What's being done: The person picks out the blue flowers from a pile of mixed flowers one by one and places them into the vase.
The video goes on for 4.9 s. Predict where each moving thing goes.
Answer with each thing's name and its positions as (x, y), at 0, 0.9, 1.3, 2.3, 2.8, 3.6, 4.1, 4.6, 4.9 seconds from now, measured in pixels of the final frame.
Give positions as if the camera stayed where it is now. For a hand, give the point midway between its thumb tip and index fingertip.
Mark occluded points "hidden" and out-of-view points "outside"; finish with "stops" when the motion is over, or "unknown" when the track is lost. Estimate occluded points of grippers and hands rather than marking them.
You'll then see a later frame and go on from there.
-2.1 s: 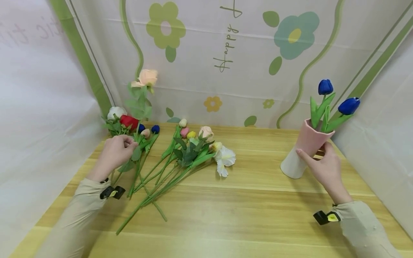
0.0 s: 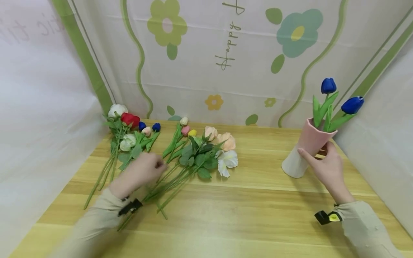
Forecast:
pale pink tulip: (141, 142) (141, 142) (141, 142) (137, 144) (124, 129) (109, 138) (113, 139) (117, 137) (117, 137)

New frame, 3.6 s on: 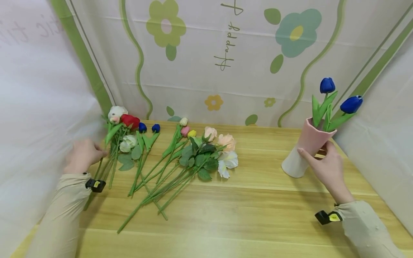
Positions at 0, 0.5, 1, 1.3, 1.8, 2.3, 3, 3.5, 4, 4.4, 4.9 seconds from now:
blue tulip: (141, 146) (141, 146) (141, 146) (141, 146) (141, 146) (141, 146) (143, 146) (141, 146) (145, 145) (149, 144) (150, 129)
left hand: (104, 158) (101, 162) (119, 156) (129, 158) (136, 163) (134, 164) (134, 169) (133, 170) unknown

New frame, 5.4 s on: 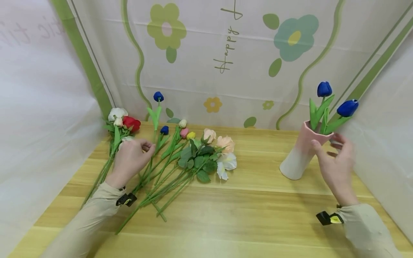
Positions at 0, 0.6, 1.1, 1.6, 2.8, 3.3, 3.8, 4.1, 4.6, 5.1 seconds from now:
blue tulip: (156, 128) (168, 127) (176, 127) (186, 136) (201, 148) (206, 153) (209, 158) (212, 161) (214, 162) (229, 149)
left hand: (152, 148) (165, 151) (172, 157) (181, 165) (193, 180) (197, 184) (199, 188) (201, 191) (203, 193) (199, 183)
right hand: (326, 138) (301, 149) (264, 156) (231, 165) (208, 177) (207, 178) (205, 181) (205, 183) (206, 183) (220, 170)

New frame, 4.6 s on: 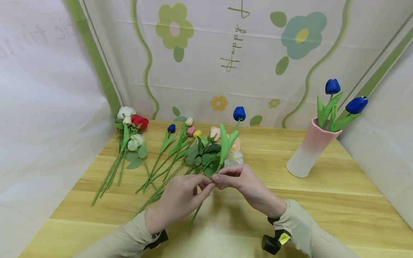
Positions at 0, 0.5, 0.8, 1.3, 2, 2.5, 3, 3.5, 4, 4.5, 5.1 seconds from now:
blue tulip: (222, 159) (237, 146) (253, 135) (281, 122) (303, 114) (337, 102) (333, 100) (304, 98) (321, 95) (308, 96) (314, 96)
left hand: (211, 189) (207, 179) (203, 175) (201, 178) (201, 181) (201, 183) (202, 185) (202, 188) (204, 190) stops
right hand: (214, 180) (228, 167) (243, 155) (268, 138) (287, 130) (320, 117) (325, 113) (313, 109) (325, 103) (320, 104) (325, 106)

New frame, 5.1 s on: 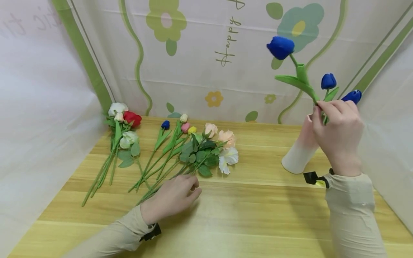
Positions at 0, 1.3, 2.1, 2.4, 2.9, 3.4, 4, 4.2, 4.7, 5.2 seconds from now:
blue tulip: (311, 92) (312, 112) (317, 114) stops
blue tulip: (157, 145) (157, 145) (157, 145) (157, 145) (157, 145) (157, 145) (158, 145) (157, 145) (159, 140) (160, 128)
right hand: (322, 102) (327, 112) (297, 118) (283, 125) (285, 126) (280, 129) (279, 130) (279, 129) (278, 131) (276, 133)

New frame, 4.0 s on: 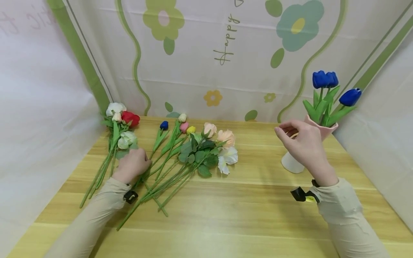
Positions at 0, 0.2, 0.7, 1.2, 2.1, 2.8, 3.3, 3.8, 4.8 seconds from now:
blue tulip: (156, 146) (156, 146) (157, 141) (158, 129) (184, 124) (195, 131) (200, 135) (202, 137) (207, 146)
left hand: (144, 165) (144, 164) (144, 157) (151, 147) (177, 151) (186, 158) (191, 161) (194, 165) (200, 175)
right hand: (279, 129) (279, 129) (278, 131) (276, 132) (251, 143) (225, 153) (214, 156) (201, 163) (201, 163)

